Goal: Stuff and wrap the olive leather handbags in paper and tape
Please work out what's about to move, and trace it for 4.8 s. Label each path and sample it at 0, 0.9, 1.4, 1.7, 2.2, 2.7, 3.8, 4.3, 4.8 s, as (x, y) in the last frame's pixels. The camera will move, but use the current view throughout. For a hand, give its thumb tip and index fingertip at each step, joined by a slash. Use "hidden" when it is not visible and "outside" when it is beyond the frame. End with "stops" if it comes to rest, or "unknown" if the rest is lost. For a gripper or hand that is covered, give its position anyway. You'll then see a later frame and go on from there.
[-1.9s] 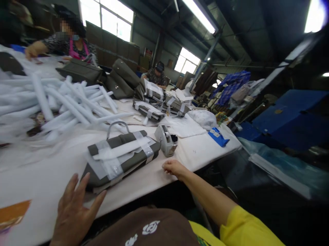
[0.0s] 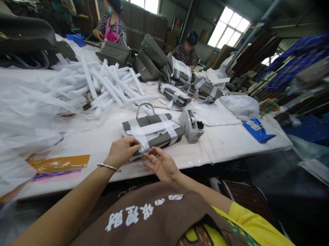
left hand: (140, 145)/(139, 146) (141, 143)/(138, 146) (142, 144)/(139, 146) (143, 146)/(139, 146) (143, 146)/(139, 145) (142, 146)/(139, 146) (143, 158)/(152, 148) (146, 165)/(152, 153) (102, 129)/(103, 130)
right hand: (157, 149)/(156, 149) (153, 150)/(153, 149) (152, 152)/(151, 153) (148, 153)/(147, 153) (142, 153)/(140, 150) (146, 158)/(142, 158) (151, 166)/(145, 160) (154, 162)/(151, 147) (157, 160)/(152, 149)

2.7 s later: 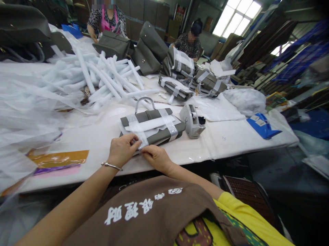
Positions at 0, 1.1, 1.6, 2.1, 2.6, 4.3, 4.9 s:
small brown hang tag: hidden hidden hidden hidden hidden (60, 104) (103, 108)
left hand: (140, 142)/(137, 142) (141, 154)/(150, 144) (144, 161)/(150, 149) (99, 125)/(101, 125) (70, 99)/(71, 99) (63, 101)/(62, 103) (105, 105)/(101, 103)
right hand: (144, 154)/(140, 153) (149, 162)/(143, 156) (152, 158)/(149, 143) (156, 156)/(151, 145) (156, 154)/(151, 147) (156, 155)/(150, 147) (151, 120)/(147, 115)

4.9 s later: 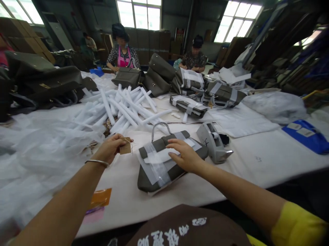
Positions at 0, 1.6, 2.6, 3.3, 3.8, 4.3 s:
small brown hang tag: (125, 146) (146, 137) (148, 136) hidden hidden hidden
left hand: (127, 143)/(123, 142) (149, 133)/(144, 133) (151, 135)/(152, 133) (148, 133)/(150, 137) (152, 140)/(150, 142) (147, 138)/(146, 140)
right hand: (172, 154)/(167, 148) (151, 135)/(151, 137) (155, 133)/(150, 128) (159, 135)/(157, 136) (163, 147)/(163, 149) (145, 161)/(142, 163)

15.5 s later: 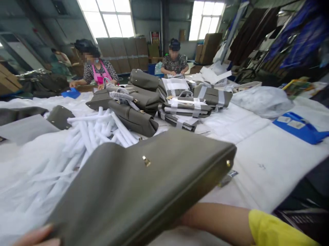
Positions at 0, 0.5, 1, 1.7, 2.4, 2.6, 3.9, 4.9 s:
olive handbag with gold clasp: (141, 184) (155, 203) (175, 229) outside (158, 232) (159, 238) (159, 228) (159, 228)
white foam tube: hidden hidden hidden hidden hidden hidden (148, 183) (153, 191)

